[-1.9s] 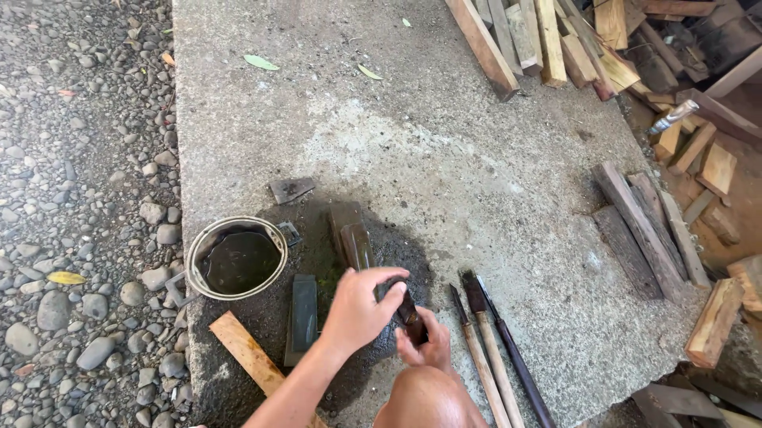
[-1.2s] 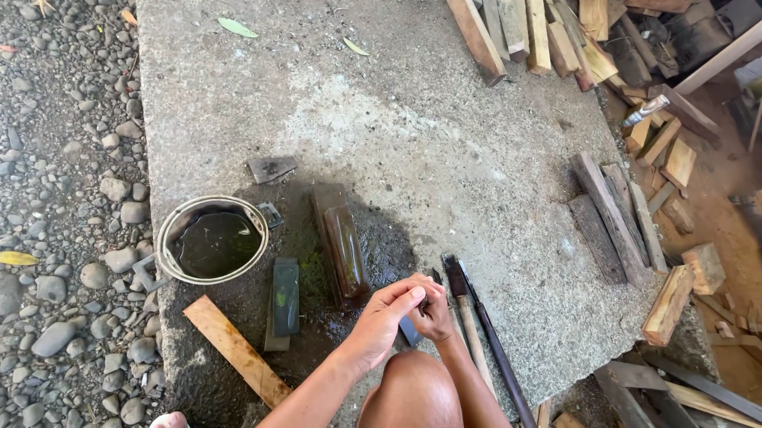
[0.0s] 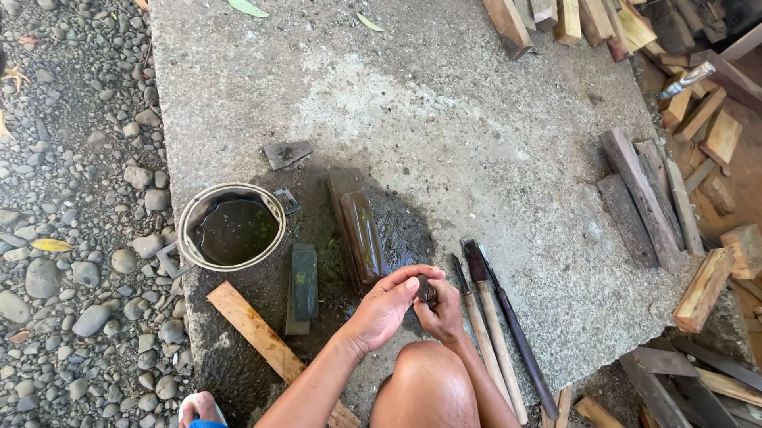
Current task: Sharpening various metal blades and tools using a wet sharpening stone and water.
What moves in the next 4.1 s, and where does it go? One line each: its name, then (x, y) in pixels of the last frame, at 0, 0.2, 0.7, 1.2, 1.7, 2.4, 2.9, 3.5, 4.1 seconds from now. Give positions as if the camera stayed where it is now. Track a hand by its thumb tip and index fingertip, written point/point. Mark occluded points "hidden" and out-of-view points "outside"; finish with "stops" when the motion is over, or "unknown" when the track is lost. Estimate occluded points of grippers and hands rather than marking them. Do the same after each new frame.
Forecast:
gouge chisel with long wooden handle: (427, 297) (428, 298) (402, 319) (414, 325) (418, 338) (425, 355) (430, 353) (431, 347) (425, 335)
small green whetstone: (304, 283) (304, 283) (304, 283) (306, 269) (376, 241) stops
left hand: (413, 281)/(432, 272) (411, 276)/(432, 270) (356, 276)/(364, 276) (328, 280)/(290, 270) (384, 283)/(357, 235) (382, 284)/(370, 242) stops
right hand: (418, 298)/(423, 291) (420, 297)/(424, 289) (402, 327)/(402, 285) (400, 318)/(402, 279) (398, 301)/(402, 264) (404, 307)/(398, 269) (402, 309)/(399, 274) (404, 301)/(396, 266) (400, 299)/(397, 264)

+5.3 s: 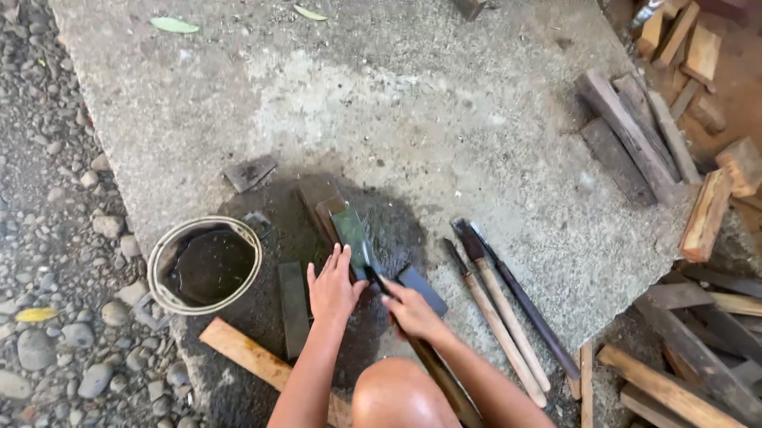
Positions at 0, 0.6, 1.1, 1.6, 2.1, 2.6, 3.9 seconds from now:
gouge chisel with long wooden handle: (412, 333) (423, 336) (422, 341) (417, 338) (414, 320) (423, 324) (309, 307)
left hand: (365, 279)/(345, 242) (364, 281)/(345, 244) (364, 281)/(345, 244) (365, 282)/(345, 244) (364, 282)/(344, 244) (366, 280)/(346, 241) (312, 264)/(320, 273)
right hand: (384, 286)/(376, 260) (389, 282)/(379, 254) (392, 294)/(381, 262) (383, 298)/(378, 268) (384, 284)/(374, 261) (388, 284)/(379, 252) (337, 244)/(358, 207)

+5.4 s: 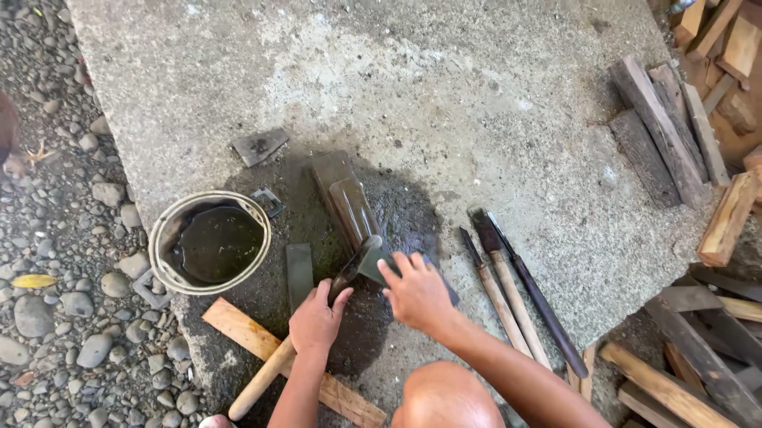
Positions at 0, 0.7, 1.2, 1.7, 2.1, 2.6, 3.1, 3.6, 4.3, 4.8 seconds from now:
gouge chisel with long wooden handle: (305, 327) (307, 324) (306, 326) (305, 325) (307, 327) (305, 325) (306, 324) (320, 304) (438, 349) (445, 367)
small green whetstone: (386, 269) (387, 268) (390, 267) (387, 263) (393, 252) (387, 270) (401, 248) (371, 243) (369, 249) (373, 250)
left hand: (348, 286)/(330, 279) (349, 287)/(327, 278) (348, 290)/(326, 279) (348, 290)/(326, 280) (349, 291)/(327, 281) (348, 288)/(327, 278) (346, 287)/(326, 277) (322, 263)/(313, 258) (385, 292)/(363, 241) (389, 291)/(362, 244)
right hand: (389, 280)/(388, 249) (389, 279)/(386, 249) (390, 279)/(390, 249) (387, 280)/(386, 251) (388, 278)/(390, 249) (387, 284)/(392, 254) (391, 270)/(397, 242) (361, 257)/(372, 227) (412, 320)/(403, 282) (417, 315)/(405, 281)

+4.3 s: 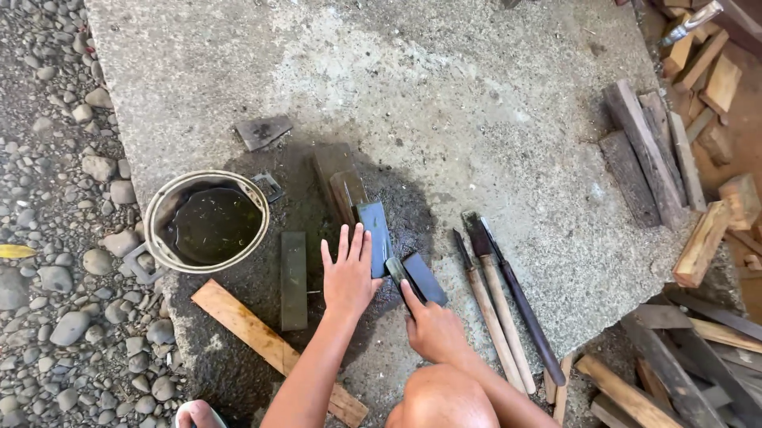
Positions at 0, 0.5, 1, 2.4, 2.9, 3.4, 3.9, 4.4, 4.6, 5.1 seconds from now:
gouge chisel with long wooden handle: (433, 341) (439, 360) (433, 337) (440, 345) (436, 346) (430, 342) (429, 322) (416, 304) (422, 295) (430, 289)
left hand: (383, 283)/(365, 231) (388, 282)/(364, 234) (386, 280)/(363, 232) (387, 281)/(363, 234) (388, 280)/(363, 233) (330, 227)/(311, 217) (248, 196)/(254, 198) (398, 254)/(397, 247) (387, 248)/(388, 255) (408, 266)/(417, 256)
right hand: (409, 312)/(402, 274) (414, 308)/(404, 273) (403, 303)/(404, 268) (412, 305)/(401, 264) (412, 310)/(403, 269) (398, 309)/(401, 270) (393, 298)/(394, 257) (394, 291)/(410, 251) (403, 288)/(416, 253) (418, 288)/(423, 258)

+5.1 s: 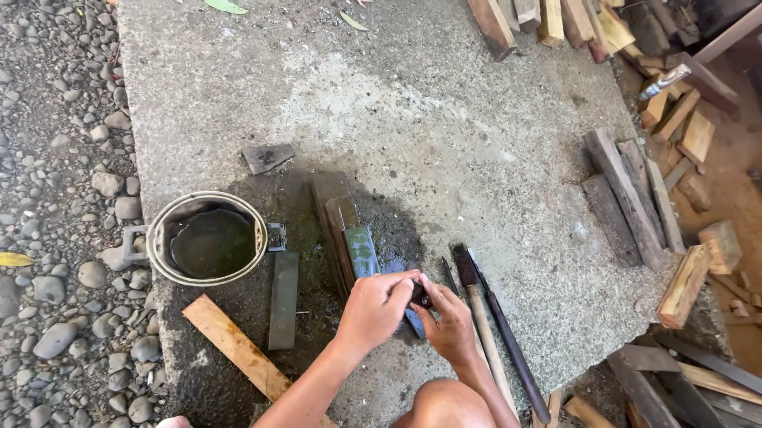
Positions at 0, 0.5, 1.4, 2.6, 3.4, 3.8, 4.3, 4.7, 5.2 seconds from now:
gouge chisel with long wooden handle: (426, 306) (439, 319) (422, 351) (427, 360) (423, 359) (428, 348) (427, 364) (424, 330) (425, 335)
left hand: (407, 282)/(414, 273) (432, 295)/(450, 290) (375, 303)/(367, 244) (383, 301)/(368, 240) (382, 304)/(366, 242) (381, 305)/(367, 242) (381, 303)/(367, 242) (408, 285)/(410, 277) (415, 302)/(412, 285)
right hand: (414, 307)/(420, 277) (421, 322)/(431, 296) (391, 325)/(393, 291) (395, 318)/(396, 287) (395, 319)/(389, 292) (394, 315)/(393, 283) (392, 321)/(393, 293) (432, 308)/(408, 300) (437, 320)/(414, 336)

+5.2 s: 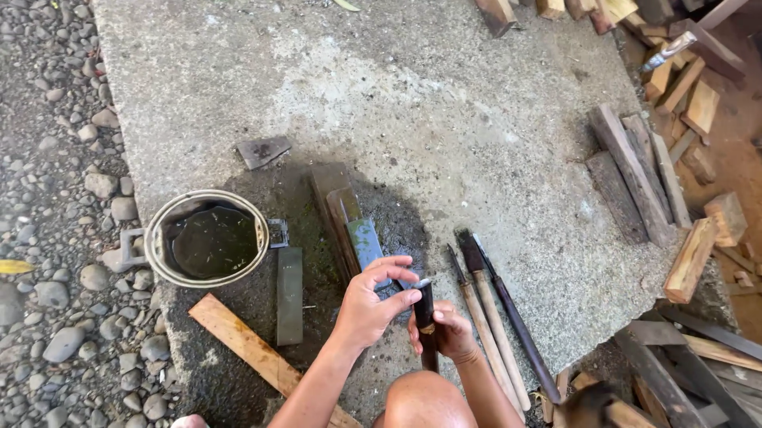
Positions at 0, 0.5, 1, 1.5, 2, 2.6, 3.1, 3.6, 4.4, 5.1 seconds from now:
gouge chisel with long wooden handle: (426, 329) (314, 318) (279, 334) (278, 335) (282, 328) (287, 329) (288, 325) (322, 299) (372, 298) (427, 335)
small green whetstone: (367, 251) (359, 249) (368, 247) (362, 278) (369, 264) (366, 283) (364, 282) (373, 264) stops
left hand: (415, 298)/(412, 281) (312, 251)/(333, 263) (322, 264)/(322, 273) (330, 266)/(331, 277) (333, 265)/(332, 275) (338, 266)/(330, 282) (337, 264)/(330, 279) (317, 242)/(326, 249) (309, 220)/(335, 239) (361, 265)/(351, 258)
right hand: (438, 313)/(416, 329) (350, 265)/(372, 232) (359, 260)/(375, 230) (364, 292)/(363, 260) (366, 290)/(369, 257) (364, 293)/(369, 261) (363, 296)/(369, 263) (363, 279)/(381, 248) (383, 309)/(390, 267) (401, 325)/(404, 289)

